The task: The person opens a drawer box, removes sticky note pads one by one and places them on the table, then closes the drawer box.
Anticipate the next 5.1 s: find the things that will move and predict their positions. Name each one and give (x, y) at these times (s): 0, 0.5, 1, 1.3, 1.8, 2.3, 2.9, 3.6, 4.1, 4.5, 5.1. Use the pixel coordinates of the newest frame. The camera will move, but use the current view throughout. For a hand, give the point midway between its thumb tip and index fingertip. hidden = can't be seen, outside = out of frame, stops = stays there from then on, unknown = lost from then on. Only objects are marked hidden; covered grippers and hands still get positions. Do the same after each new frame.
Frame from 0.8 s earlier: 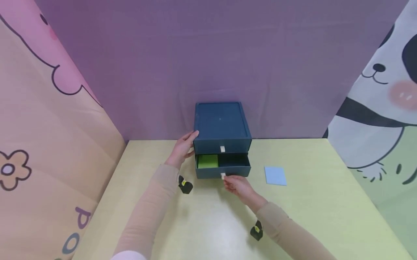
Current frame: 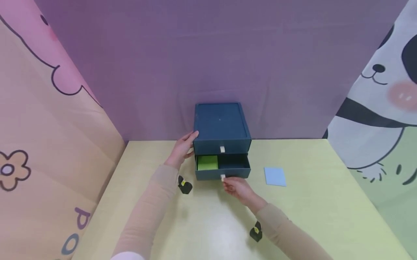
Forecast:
right hand: (223, 181) (225, 182) (224, 182) (224, 182) (224, 183) (224, 183) (224, 184) (225, 187) (224, 190) (225, 193) (225, 196)

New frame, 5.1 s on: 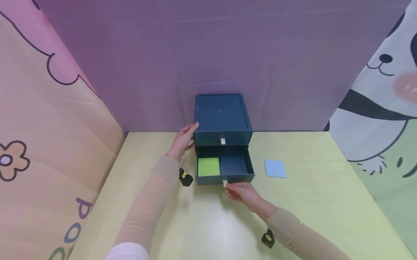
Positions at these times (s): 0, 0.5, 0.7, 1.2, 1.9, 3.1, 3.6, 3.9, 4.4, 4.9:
right hand: (226, 188) (226, 190) (225, 191) (226, 193) (225, 196) (226, 199) (226, 204) (225, 212) (222, 207) (216, 172)

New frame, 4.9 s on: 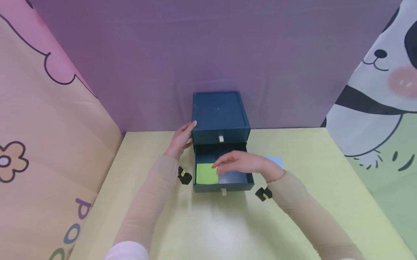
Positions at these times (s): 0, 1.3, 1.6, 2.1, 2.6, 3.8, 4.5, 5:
green sticky note pad: (207, 174) (207, 174) (207, 174) (205, 171) (205, 171) (206, 167) (206, 164) (205, 163)
right hand: (215, 169) (208, 162) (211, 166) (214, 168) (212, 167) (214, 162) (214, 158) (214, 156)

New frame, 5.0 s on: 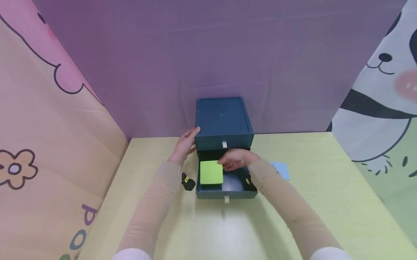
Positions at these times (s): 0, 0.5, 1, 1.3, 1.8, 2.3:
green sticky note pad: (211, 172) (212, 173) (215, 172) (220, 166) (233, 162) (246, 165)
right hand: (219, 164) (219, 164) (222, 163) (227, 158) (239, 155) (250, 158)

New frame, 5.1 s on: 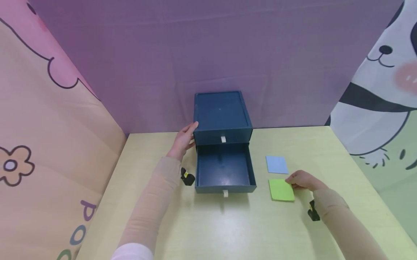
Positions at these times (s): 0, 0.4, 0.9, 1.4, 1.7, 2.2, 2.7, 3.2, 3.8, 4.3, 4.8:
right hand: (288, 184) (290, 183) (290, 181) (290, 182) (289, 181) (287, 175) (275, 163) (263, 156) (233, 192) (229, 207) (224, 204)

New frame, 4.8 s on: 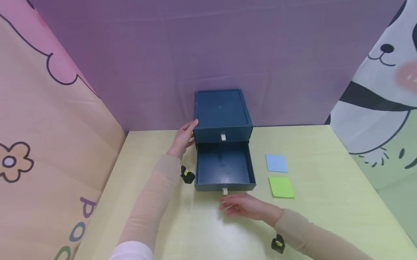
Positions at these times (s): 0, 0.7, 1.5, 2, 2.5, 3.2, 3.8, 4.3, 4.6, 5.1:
right hand: (223, 201) (223, 197) (225, 197) (224, 197) (225, 196) (225, 194) (225, 192) (224, 190) (224, 189) (225, 186)

